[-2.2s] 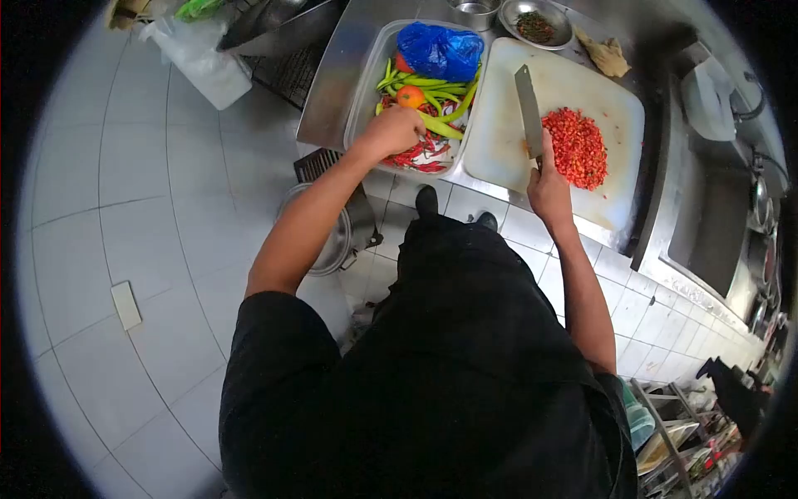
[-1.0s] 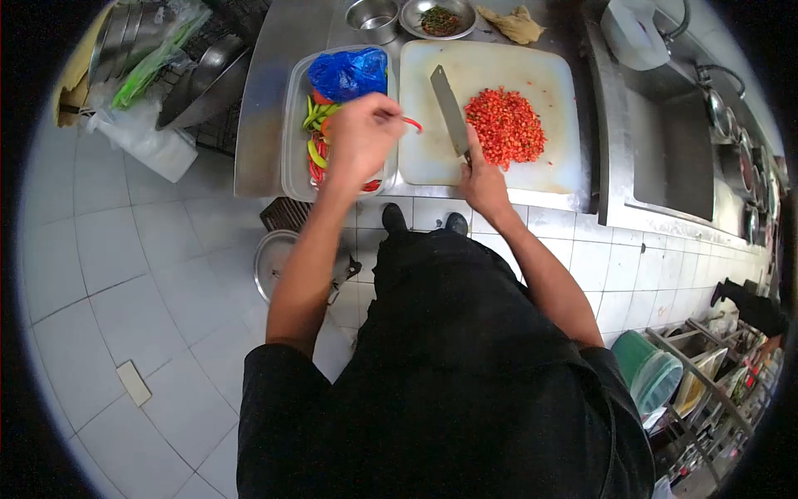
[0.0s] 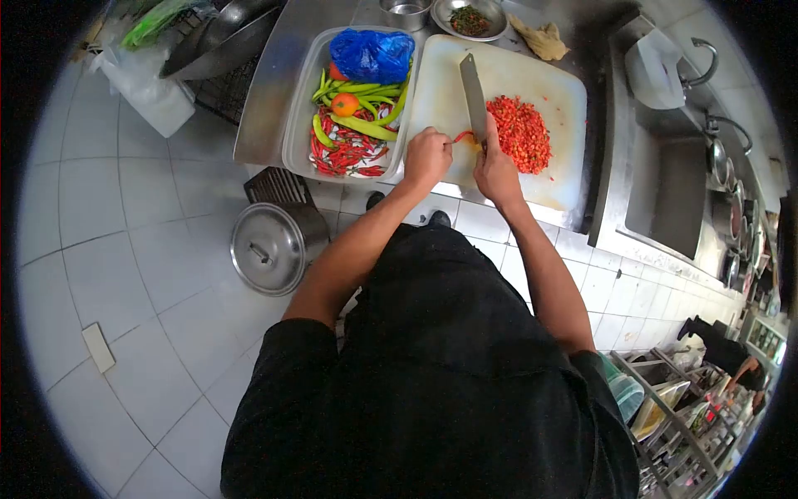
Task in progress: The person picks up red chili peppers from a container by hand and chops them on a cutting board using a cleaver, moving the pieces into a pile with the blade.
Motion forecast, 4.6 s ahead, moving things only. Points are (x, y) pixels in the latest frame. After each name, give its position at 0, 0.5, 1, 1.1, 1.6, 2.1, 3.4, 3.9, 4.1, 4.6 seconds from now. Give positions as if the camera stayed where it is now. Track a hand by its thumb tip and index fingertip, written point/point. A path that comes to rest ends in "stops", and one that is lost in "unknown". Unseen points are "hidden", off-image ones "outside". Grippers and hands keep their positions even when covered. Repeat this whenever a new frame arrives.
left hand: (446, 145)/(448, 144) (446, 141)/(447, 141) (448, 142)/(451, 144) (446, 142)/(449, 145) (449, 142)/(453, 142) (449, 131)/(453, 131) (452, 132)/(454, 131) (453, 137)/(455, 137) (455, 136)/(454, 137) (476, 9)/(479, 7)

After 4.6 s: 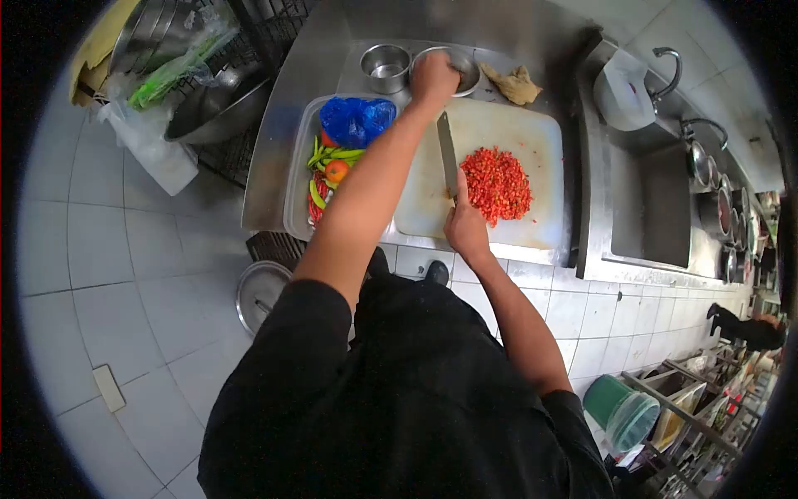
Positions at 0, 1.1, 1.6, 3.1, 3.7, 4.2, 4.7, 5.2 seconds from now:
red chili pepper: hidden hidden (362, 177) (444, 198) stops
left hand: (447, 69)/(450, 66) (350, 221)/(350, 218) (362, 168)/(361, 165) (427, 209)/(428, 209) (431, 202)/(432, 201) (432, 195)/(433, 193) stops

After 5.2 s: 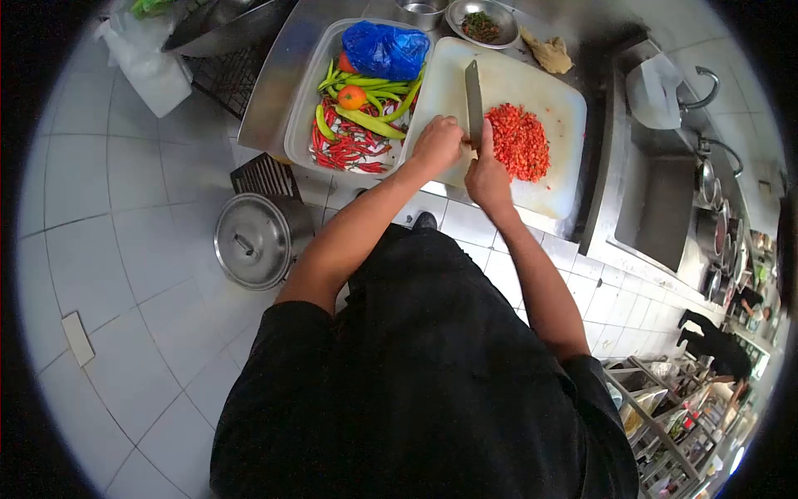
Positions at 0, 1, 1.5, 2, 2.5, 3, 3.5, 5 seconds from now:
steel cleaver: (475, 106) (477, 104) (473, 104) (481, 106) (478, 105) (477, 106) (476, 106) (494, 117)
left hand: (456, 141)/(459, 141) (456, 140)/(460, 141) (455, 141)/(456, 143) (501, 32)/(497, 35) (405, 55)/(403, 49) (355, 143)/(358, 138) (349, 155)/(357, 151) (370, 101)/(369, 95)
right hand: (478, 162)/(494, 119) (481, 158)/(496, 116) (474, 161)/(490, 119) (481, 163)/(499, 120) (476, 165)/(493, 121) (477, 164)/(492, 122) (476, 163)/(491, 121) (493, 168)/(510, 135)

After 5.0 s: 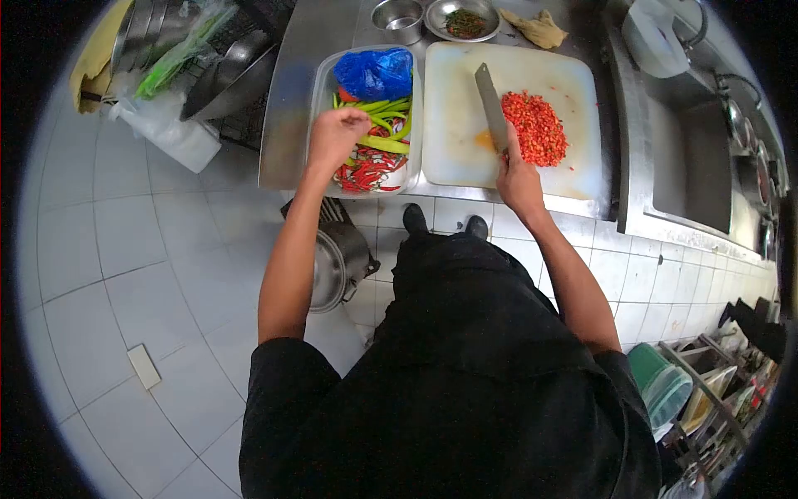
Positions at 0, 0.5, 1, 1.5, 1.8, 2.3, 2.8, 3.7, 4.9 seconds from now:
steel cleaver: (493, 110) (493, 110) (482, 105) (473, 102) stops
red chili pepper: (378, 128) (471, 142) (476, 143) (477, 140) (477, 141) (478, 140) (479, 141) hidden hidden
left hand: (369, 126)/(368, 120) (462, 145)/(460, 141) (458, 147)/(462, 146) (462, 146)/(466, 146) (462, 143)/(465, 143) (462, 138)/(464, 136) (465, 137)/(464, 135) (468, 143)/(464, 141) (436, 12)/(437, 3)
right hand: (505, 161)/(513, 124) (504, 159)/(516, 122) (499, 155)/(504, 113) (492, 159)/(496, 116) (496, 157)/(496, 110) (489, 152)/(494, 111) (490, 149)/(494, 102) (484, 159)/(490, 114) (483, 159)/(492, 114)

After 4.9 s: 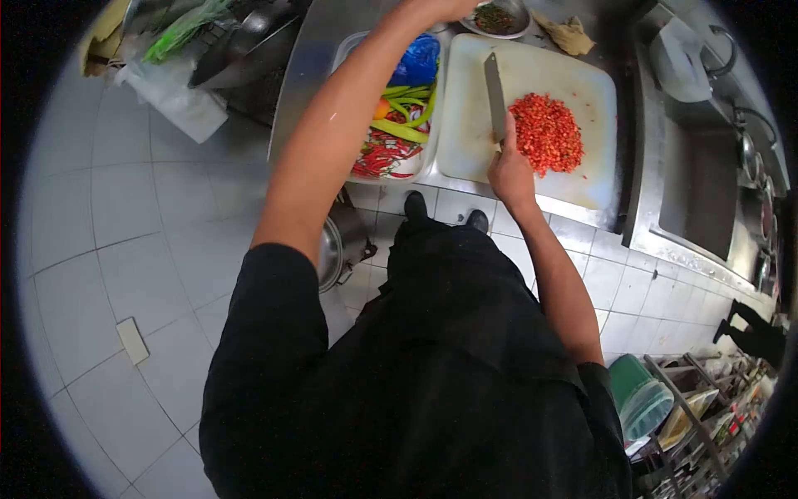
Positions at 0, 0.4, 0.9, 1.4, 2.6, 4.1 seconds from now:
steel cleaver: (496, 100) (494, 100) (500, 102) (512, 102) (502, 99) (500, 99)
left hand: (475, 4)/outside (380, 153)/(376, 146) (376, 136)/(373, 136) (493, 138)/(493, 138) (469, 145)/(477, 138) (477, 147)/(481, 145)
right hand: (501, 157)/(515, 114) (497, 158)/(513, 114) (506, 157)/(522, 116) (519, 157)/(532, 119) (512, 150)/(522, 109) (511, 155)/(522, 112)

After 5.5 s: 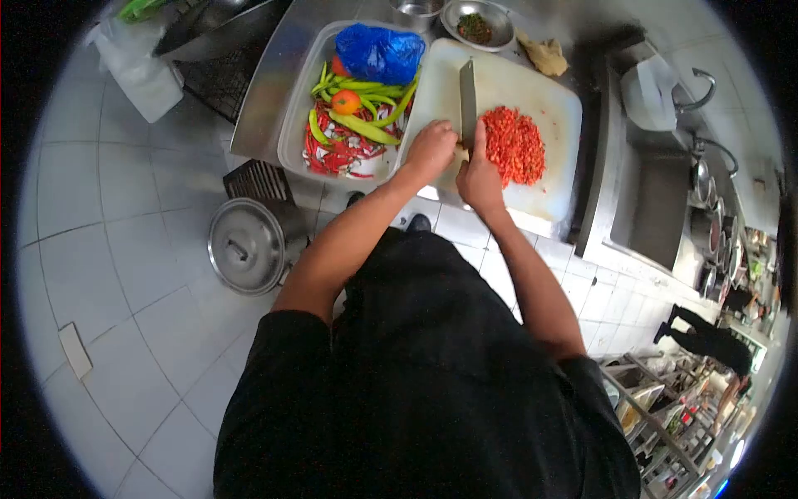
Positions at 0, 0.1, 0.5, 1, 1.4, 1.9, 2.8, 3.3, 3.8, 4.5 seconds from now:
steel cleaver: (469, 106) (471, 106) (469, 106) (473, 104) (473, 107) (470, 107) (472, 110) (480, 110) (485, 114) (471, 112)
red chili pepper: hidden hidden hidden hidden hidden hidden hidden (399, 110) (454, 155) (460, 148)
left hand: (446, 148)/(451, 146) (445, 148)/(450, 145) (446, 146)/(451, 143) (466, 116)/(468, 117) outside (341, 139)/(341, 135) (352, 150)/(349, 140) (393, 110)/(392, 105) (440, 156)/(440, 150) (439, 144)/(442, 144)
right hand: (468, 170)/(486, 127) (470, 168)/(489, 123) (468, 161)/(488, 119) (468, 165)/(491, 125) (468, 163)/(490, 124) (468, 164)/(489, 124) (470, 165)/(489, 125) (486, 163)/(500, 123) (494, 165)/(507, 124) (480, 165)/(491, 125)

